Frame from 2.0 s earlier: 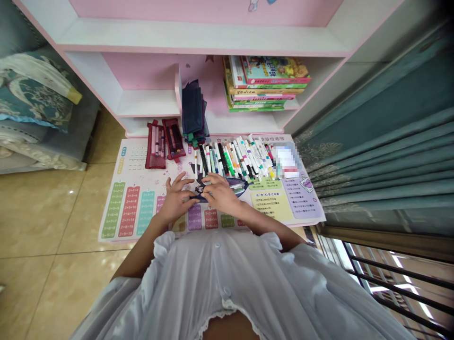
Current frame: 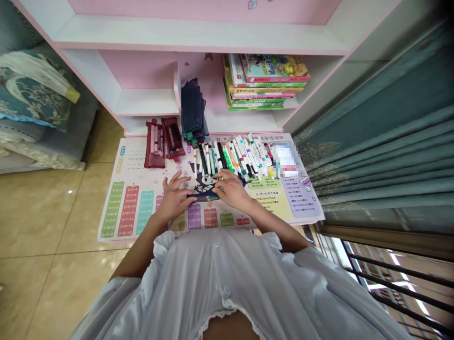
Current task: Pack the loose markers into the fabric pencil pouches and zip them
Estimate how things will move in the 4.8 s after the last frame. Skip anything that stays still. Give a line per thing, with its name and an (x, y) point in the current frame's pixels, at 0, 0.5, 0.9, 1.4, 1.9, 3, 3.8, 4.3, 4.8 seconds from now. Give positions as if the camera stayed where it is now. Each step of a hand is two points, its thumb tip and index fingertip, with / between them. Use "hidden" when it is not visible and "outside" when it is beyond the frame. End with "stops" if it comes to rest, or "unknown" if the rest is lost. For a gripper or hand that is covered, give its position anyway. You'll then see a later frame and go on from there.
right hand: (214, 188)/(215, 194) (219, 187)/(219, 192) (221, 187)/(222, 191) (224, 186)/(226, 191) (226, 185)/(227, 190) (231, 185)/(232, 190) (237, 183)/(238, 189) (240, 182)/(240, 188) (241, 181)/(242, 187)

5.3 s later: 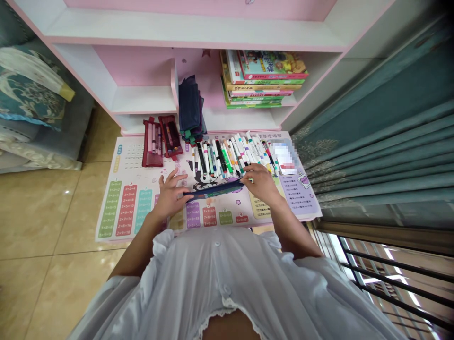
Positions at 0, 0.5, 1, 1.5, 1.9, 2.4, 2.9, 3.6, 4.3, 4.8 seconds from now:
navy mesh pencil pouch: (215, 189) (217, 189) (217, 189) (222, 188) (193, 176) (143, 147) (148, 143) (155, 136) stops
navy mesh pencil pouch: (188, 105) (188, 105) (188, 105) (188, 105) (188, 105) (188, 105) (188, 105) (188, 105) (188, 104) (199, 126)
left hand: (192, 195)/(189, 197) (192, 195)/(189, 196) (193, 196)/(189, 196) (202, 194)/(201, 192) (166, 183)/(168, 187) (140, 158)/(141, 160) unknown
right hand: (242, 178)/(242, 184) (247, 177)/(249, 182) (248, 178)/(248, 182) (245, 177)/(245, 183) (227, 183)/(227, 182) (212, 199)/(208, 199) (205, 199)/(201, 201) (202, 194)/(198, 196) (202, 193)/(198, 194) (207, 191)/(204, 190)

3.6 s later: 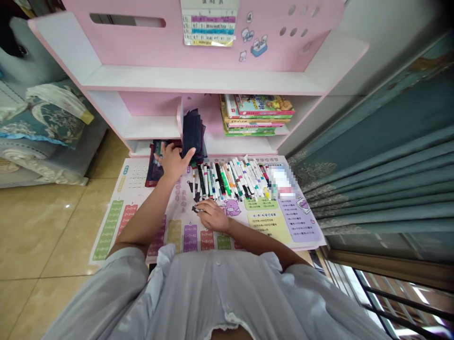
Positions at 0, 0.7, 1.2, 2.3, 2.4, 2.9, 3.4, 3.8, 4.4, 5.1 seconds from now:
navy mesh pencil pouch: (192, 132) (191, 133) (200, 153) (203, 213) (205, 214) (202, 215) stops
left hand: (191, 149)/(183, 153) (184, 146)/(183, 146) (177, 177)/(175, 177) (182, 212)/(180, 210) (191, 212)/(189, 209) (225, 207)/(225, 209) (224, 208)/(223, 213) (223, 210)/(221, 214) (220, 210)/(219, 215) (216, 210)/(214, 215)
right hand: (202, 215)/(197, 217) (202, 215)/(198, 216) (207, 213)/(203, 212) (233, 211)/(231, 208) stops

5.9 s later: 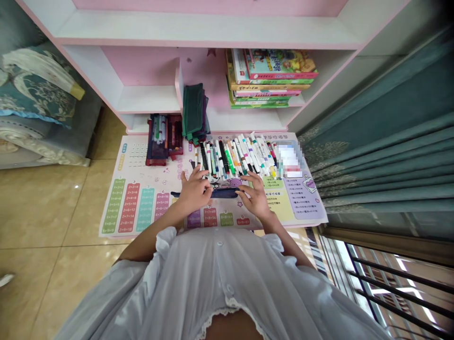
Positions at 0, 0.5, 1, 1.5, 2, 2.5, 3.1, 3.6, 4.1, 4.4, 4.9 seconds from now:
left hand: (209, 188)/(208, 194) (205, 189)/(204, 195) (202, 188)/(201, 194) (198, 187)/(196, 194) (193, 187)/(192, 193) (188, 186)/(187, 191) (184, 186)/(181, 192) (180, 185)/(179, 191) (179, 186)/(177, 191) (182, 186)/(179, 190) (195, 191)/(191, 188)

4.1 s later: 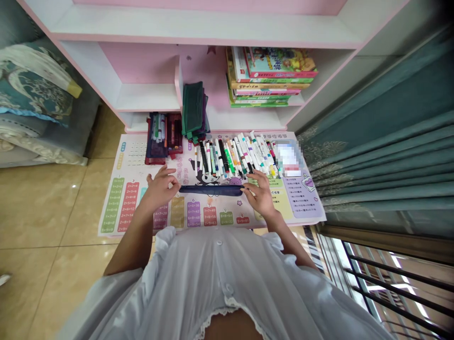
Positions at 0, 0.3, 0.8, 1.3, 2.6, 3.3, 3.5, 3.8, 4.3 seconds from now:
navy mesh pencil pouch: (210, 190) (211, 189) (207, 192) (195, 189) (197, 184) stops
bright green marker: (228, 160) (228, 160) (228, 160) (228, 160) (228, 157) (202, 173) (195, 180) stops
left hand: (179, 184)/(176, 190) (181, 185)/(178, 188) (195, 190)/(191, 187) (190, 189)/(188, 198) (194, 184)/(191, 194) stops
right hand: (243, 188)/(242, 187) (243, 188)/(241, 188) (235, 185)/(232, 184) (207, 184)/(215, 166) (231, 166)/(234, 168) (209, 185)/(212, 188) (200, 190)/(202, 193) (198, 189)/(201, 189) (240, 163)/(241, 166)

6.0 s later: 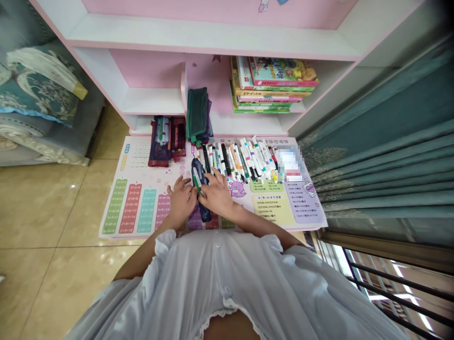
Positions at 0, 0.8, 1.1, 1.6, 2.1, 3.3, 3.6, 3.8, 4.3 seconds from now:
white marker with pale green cap: hidden (215, 166) (214, 171) (199, 185) (198, 184) (197, 185) (197, 185) hidden hidden
black marker: (226, 159) (226, 159) (226, 159) (226, 159) (226, 159) (225, 160) (211, 178) (206, 185) (200, 184)
right hand: (201, 193)/(202, 195) (216, 173)/(218, 174) (216, 177)/(218, 182) (203, 194)/(206, 197) (203, 187)/(205, 190) (232, 175)/(231, 177) (222, 192)/(225, 197) (217, 197)/(220, 201) (202, 197)/(206, 197)

